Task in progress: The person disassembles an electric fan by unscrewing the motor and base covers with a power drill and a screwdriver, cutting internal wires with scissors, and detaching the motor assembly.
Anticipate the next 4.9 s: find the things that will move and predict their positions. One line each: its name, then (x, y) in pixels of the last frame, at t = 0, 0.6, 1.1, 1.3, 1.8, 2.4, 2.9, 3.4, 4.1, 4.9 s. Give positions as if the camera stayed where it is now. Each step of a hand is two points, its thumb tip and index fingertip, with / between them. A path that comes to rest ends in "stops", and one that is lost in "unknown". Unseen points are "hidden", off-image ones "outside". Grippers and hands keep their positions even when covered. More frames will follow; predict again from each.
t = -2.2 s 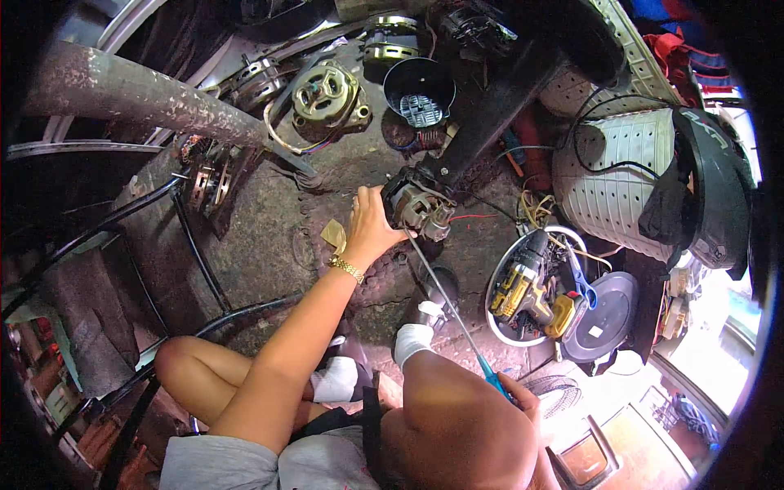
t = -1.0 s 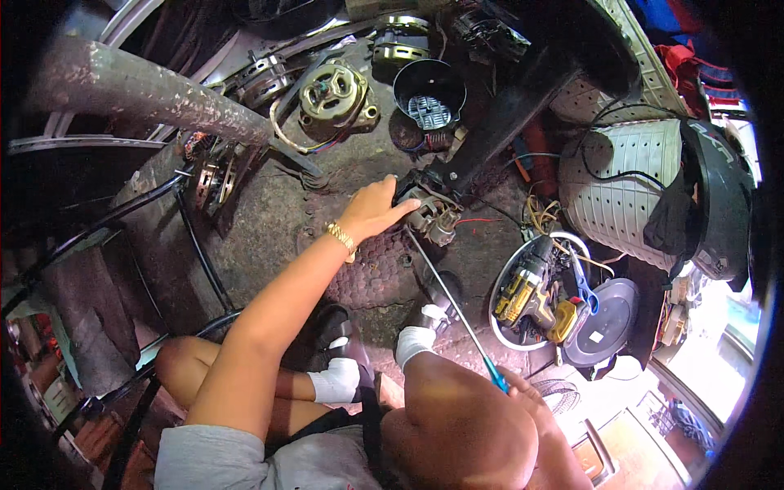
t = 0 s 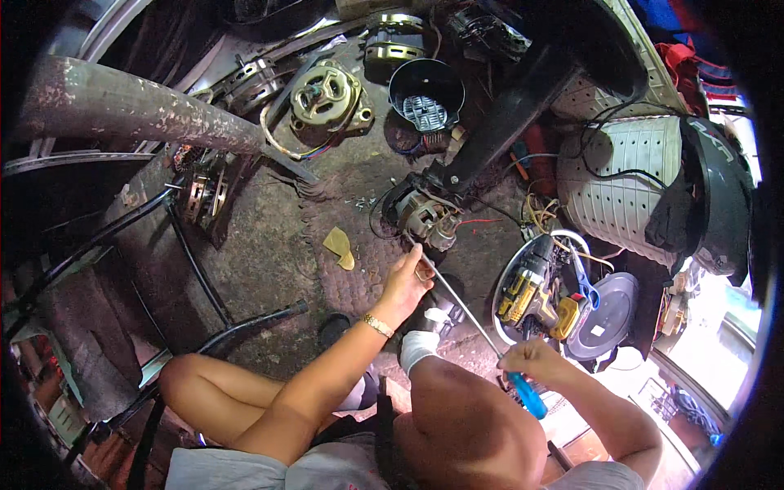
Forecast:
long blue-handled screwdriver: (478, 327) (464, 323) (470, 328) (474, 328) (478, 327) (473, 326) (497, 325) (563, 330) (591, 310) (575, 351)
black fan stand with motor: (505, 122) (505, 122) (505, 122) (505, 122) (505, 122) (505, 122) (505, 122) (505, 122) (505, 122) (350, 215)
left hand: (418, 247)/(423, 258) (413, 245)/(414, 255) (399, 232)/(412, 242) (400, 231)/(411, 240) (398, 231)/(405, 240) (402, 232)/(406, 244) (399, 235)/(405, 242) (423, 243)/(427, 251) (426, 183)/(412, 148) (383, 268)/(384, 203)
right hand: (500, 359)/(502, 361) (479, 346)/(477, 354) (471, 336)/(475, 346) (465, 346)/(474, 348) (457, 330)/(460, 340) (450, 325)/(450, 331) (470, 343)/(464, 346) (525, 337)/(503, 357) (519, 385)/(520, 366) (509, 396)/(514, 363)

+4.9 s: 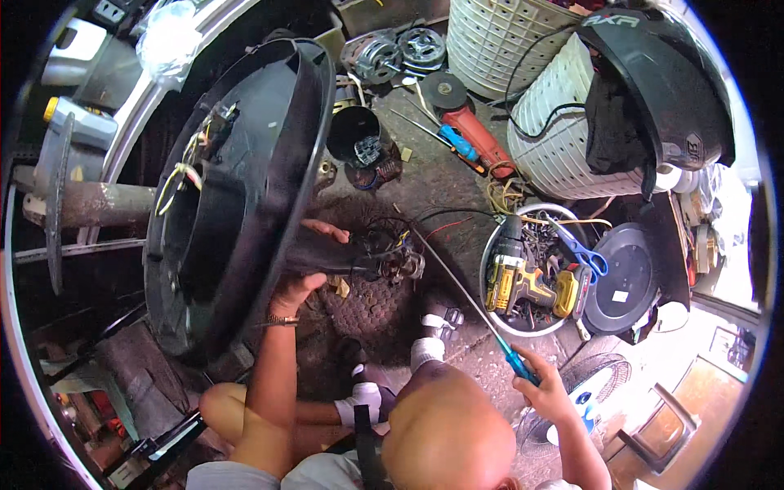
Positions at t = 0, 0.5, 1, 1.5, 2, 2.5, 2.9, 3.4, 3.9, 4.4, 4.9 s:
long blue-handled screwdriver: (478, 310) (467, 337) (444, 350) (453, 337) (437, 281) (437, 238) stops
black fan stand with motor: (300, 245) (272, 317) (254, 307) (253, 309) (244, 308) stops
blue-handled scissors: (583, 252) (583, 252) (583, 252) (583, 252) (583, 252) (590, 248) (589, 252) (480, 291) (394, 275) (426, 289) (445, 314)
black capacitor with blue-taped wires: hidden (404, 249) (397, 250) (377, 237) (356, 224) (350, 217) (349, 212) (352, 217) (360, 215) (354, 180) (317, 193)
left hand: (327, 277)/(325, 231) (304, 337)/(292, 293) (335, 296)/(332, 290) (382, 267)/(375, 262) (348, 250)/(345, 241) (338, 233)/(340, 232) (342, 236)/(337, 231) (347, 239)/(341, 221) (352, 237)/(344, 223) (366, 217)/(368, 194) (347, 294)/(346, 289)
right hand: (516, 387)/(517, 352) (517, 404)/(513, 371) (508, 411)/(503, 384) (507, 405)/(502, 370) (466, 362)/(470, 331) (607, 259)/(604, 247) (604, 277)/(599, 253) (499, 328)/(509, 277) (404, 294)/(407, 263) (436, 318)/(442, 288) (464, 333)/(453, 315)

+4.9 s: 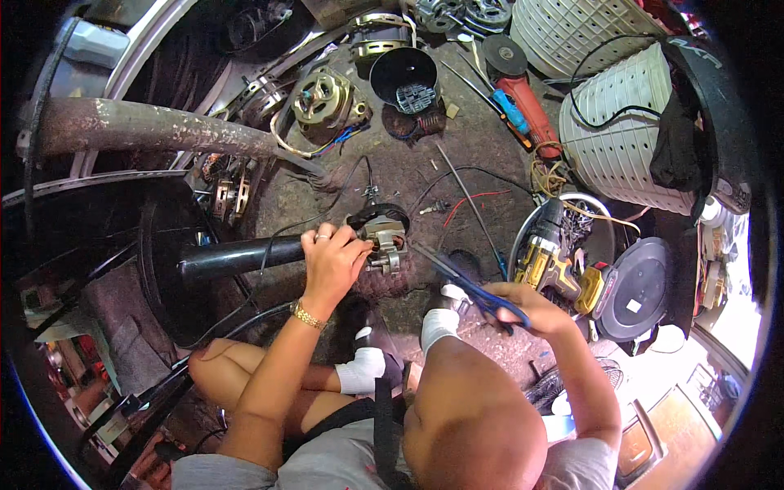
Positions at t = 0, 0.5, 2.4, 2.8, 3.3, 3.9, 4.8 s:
long blue-handled screwdriver: (474, 211) (474, 211) (474, 211) (474, 211) (487, 234) (479, 297) (472, 272)
black fan stand with motor: (251, 256) (248, 255) (251, 267) (260, 261) (260, 264) (268, 261) (272, 257)
blue-handled scissors: (475, 290) (436, 240) (592, 253) stops
left hand: (366, 251)/(366, 246) (365, 258)/(363, 254) (367, 209)/(362, 163) (373, 211)/(368, 161) (417, 200)/(392, 149) (428, 208)/(395, 154) (428, 208)/(394, 157)
right hand: (494, 315)/(479, 291) (455, 228)/(461, 255) (530, 317)/(531, 292) (488, 314)/(511, 296) (485, 310)/(496, 293) (512, 365)/(512, 337) (512, 363)/(512, 335)

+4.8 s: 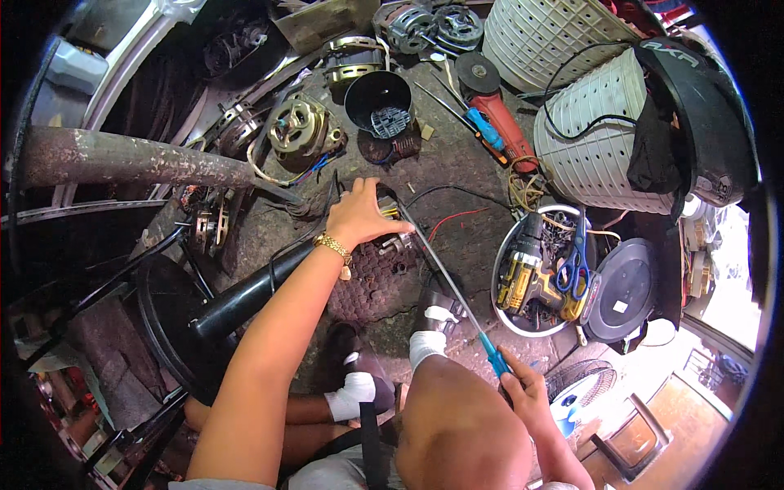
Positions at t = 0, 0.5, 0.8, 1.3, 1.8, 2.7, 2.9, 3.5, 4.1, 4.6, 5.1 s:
long blue-handled screwdriver: (458, 294) (471, 290) (477, 294) (482, 291) (475, 282) (484, 273) (483, 268) (492, 278) (467, 260) (499, 238) (499, 238)
black fan stand with motor: (257, 289) (258, 288) (256, 286) (257, 293) (256, 291) (257, 287) (254, 289) (244, 297) (268, 298) (294, 276) (294, 276)
left hand: (411, 232)/(373, 181) (412, 233)/(376, 182) (409, 234)/(375, 184) (408, 231)/(376, 180) (409, 234)/(378, 181) (407, 236)/(377, 180) (404, 236)/(373, 179) (402, 231)/(376, 178) (357, 197)/(367, 182) (366, 184)/(369, 177) (490, 127)/(461, 115)
right hand: (505, 377)/(502, 350) (524, 366)/(520, 339) (532, 349)/(518, 329) (520, 343)/(516, 310) (526, 329)/(514, 305) (536, 329)/(515, 318) (528, 336)/(514, 315) (524, 334)/(524, 301) (467, 338)/(470, 311) (563, 277)/(589, 240) (524, 271)/(529, 252)

